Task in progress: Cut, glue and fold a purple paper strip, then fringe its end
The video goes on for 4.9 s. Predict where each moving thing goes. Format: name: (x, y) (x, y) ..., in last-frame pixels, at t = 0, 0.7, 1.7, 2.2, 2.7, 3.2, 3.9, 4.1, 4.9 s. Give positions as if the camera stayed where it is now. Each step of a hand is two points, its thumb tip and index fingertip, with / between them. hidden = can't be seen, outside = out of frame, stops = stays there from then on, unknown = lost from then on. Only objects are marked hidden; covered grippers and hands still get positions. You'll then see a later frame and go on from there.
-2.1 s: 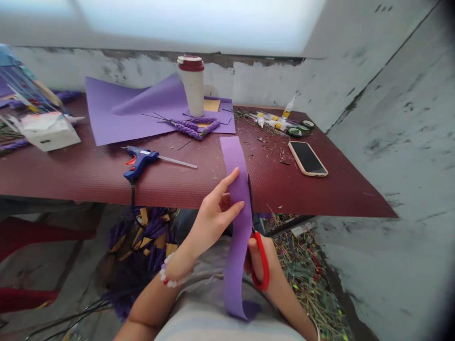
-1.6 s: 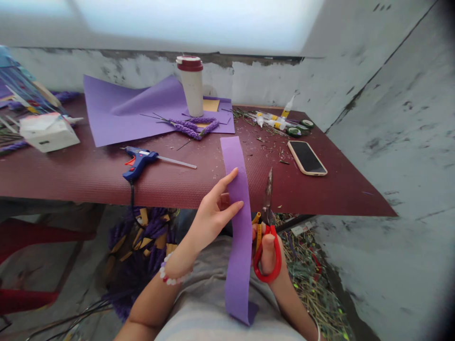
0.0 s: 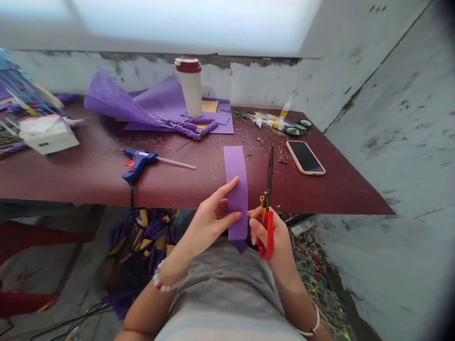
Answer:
purple paper strip: (237, 201) (237, 200) (242, 208) (244, 210) (244, 212) (243, 212) (236, 208) (234, 210) (232, 212)
red and yellow handled scissors: (267, 208) (256, 225) (258, 228) (260, 227) (259, 227) (266, 221) (273, 207) (270, 210) (258, 221)
left hand: (243, 214)/(238, 178) (242, 205)/(235, 173) (244, 214)/(241, 179) (246, 217)/(244, 183) (246, 217)/(244, 183) (247, 216)/(244, 182) (238, 196)/(241, 187) (236, 194)/(236, 193) (237, 198)/(234, 183)
right hand: (246, 218)/(253, 220) (253, 237)/(233, 228) (255, 238)/(236, 242) (256, 236)/(238, 243) (252, 235)/(241, 247) (260, 227)/(247, 240) (240, 222)/(254, 223) (238, 224)/(251, 226) (254, 255)/(244, 229)

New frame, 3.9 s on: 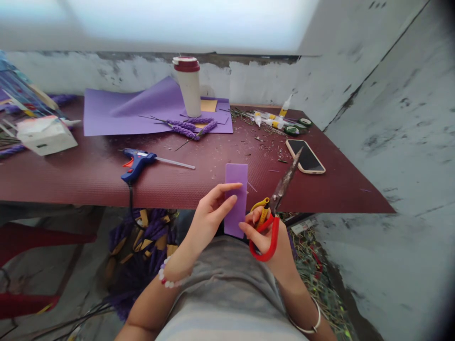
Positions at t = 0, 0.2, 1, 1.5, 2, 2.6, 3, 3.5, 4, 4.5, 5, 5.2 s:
purple paper strip: (236, 208) (233, 210) (231, 212) (234, 195) (238, 201) (236, 214) (233, 212) (238, 204) (242, 206) (242, 206) (240, 203) (240, 210)
red and yellow handled scissors: (273, 207) (270, 210) (258, 221) (256, 232) (256, 229) (275, 228) (267, 240) (264, 233) (260, 228) (258, 228) (272, 219) (300, 208)
left hand: (237, 196)/(241, 187) (236, 194)/(235, 193) (237, 198)/(234, 183) (239, 200)/(232, 176) (246, 208)/(240, 181) (241, 202)/(233, 178) (236, 199)/(227, 174) (244, 205)/(236, 181) (250, 210)/(242, 185) (249, 210)/(241, 185) (248, 208)/(240, 182) (246, 202)/(238, 176)
right hand: (240, 222)/(254, 223) (237, 224)/(251, 226) (254, 255)/(244, 229) (264, 260)/(248, 250) (261, 250)/(246, 246) (290, 246)/(257, 246) (284, 261)/(262, 264) (275, 247)/(257, 260) (263, 241)/(255, 256) (254, 241)/(249, 253) (265, 221)/(256, 237) (260, 214)/(274, 225)

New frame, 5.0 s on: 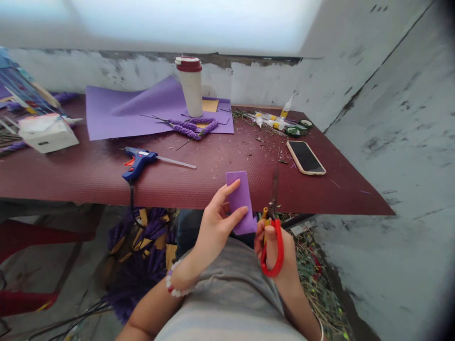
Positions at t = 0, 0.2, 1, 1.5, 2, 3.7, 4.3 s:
purple paper strip: (240, 203) (240, 210) (239, 195) (247, 194) (243, 217) stops
red and yellow handled scissors: (272, 220) (300, 208) (286, 200) (282, 192) (270, 200) (260, 224) (259, 221)
left hand: (249, 208)/(241, 182) (247, 202)/(239, 176) (221, 175)/(220, 170) (242, 187)/(243, 185) (253, 195)/(230, 169) (252, 205)/(249, 174) (251, 205)/(248, 173)
right hand: (265, 222)/(256, 237) (261, 214)/(274, 225) (241, 211)/(262, 216) (249, 203)/(263, 210) (270, 206)/(250, 213) (260, 241)/(233, 229) (254, 234)/(232, 226)

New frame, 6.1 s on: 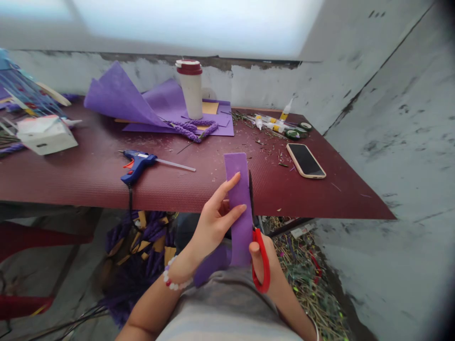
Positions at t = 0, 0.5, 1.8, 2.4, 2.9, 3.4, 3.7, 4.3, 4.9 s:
red and yellow handled scissors: (255, 229) (255, 230) (255, 232) (255, 232) (254, 234) (254, 234) (255, 234) (254, 235) (276, 213)
left hand: (247, 206)/(240, 176) (248, 207)/(240, 175) (247, 208)/(239, 177) (247, 208)/(240, 177) (244, 206)/(236, 175) (248, 209)/(239, 178) (248, 209)/(239, 178) (247, 209)/(238, 178) (238, 200)/(236, 179)
right hand: (251, 245)/(233, 241) (249, 242)/(242, 250) (252, 253)/(235, 241) (248, 245)/(246, 252) (252, 257)/(235, 239) unknown

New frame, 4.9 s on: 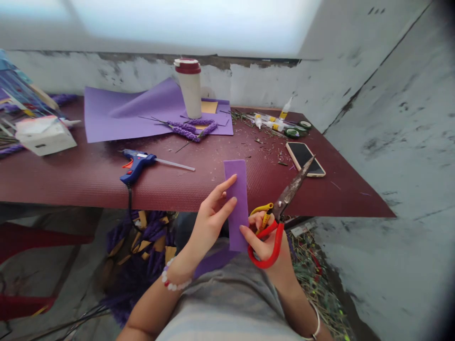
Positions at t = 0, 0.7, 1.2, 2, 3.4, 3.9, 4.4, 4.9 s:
purple paper strip: (238, 216) (234, 218) (239, 216) (241, 216) (240, 217) (243, 221) (246, 225) (248, 227)
red and yellow handled scissors: (276, 212) (258, 234) (259, 227) (257, 227) (259, 229) hidden hidden hidden
left hand: (237, 199)/(235, 178) (233, 192)/(225, 168) (242, 205)/(235, 176) (243, 206)/(236, 177) (242, 207)/(233, 178) (245, 212)/(237, 182) (248, 215)/(241, 184) (250, 216)/(243, 185)
right hand: (241, 226)/(257, 231) (268, 256)/(245, 253) (266, 250)/(243, 245) (264, 249)/(241, 244) (275, 261)/(244, 248) unknown

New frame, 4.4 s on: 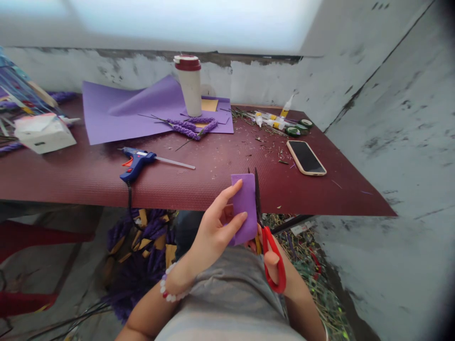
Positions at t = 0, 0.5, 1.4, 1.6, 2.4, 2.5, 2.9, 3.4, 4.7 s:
purple paper strip: (246, 224) (248, 225) (247, 225) (246, 225) (244, 222) (242, 218) (238, 208) (241, 168) (238, 185)
red and yellow handled scissors: hidden hidden (261, 227) (265, 223) (277, 221) (276, 219) (269, 210) (260, 115) (254, 121)
left hand: (249, 213)/(241, 183) (250, 214)/(244, 183) (248, 214)/(243, 182) (248, 214)/(242, 183) (243, 211)/(239, 180) (235, 204)/(234, 178) (224, 185)/(222, 176) (234, 127)/(235, 125) (235, 151)/(237, 140)

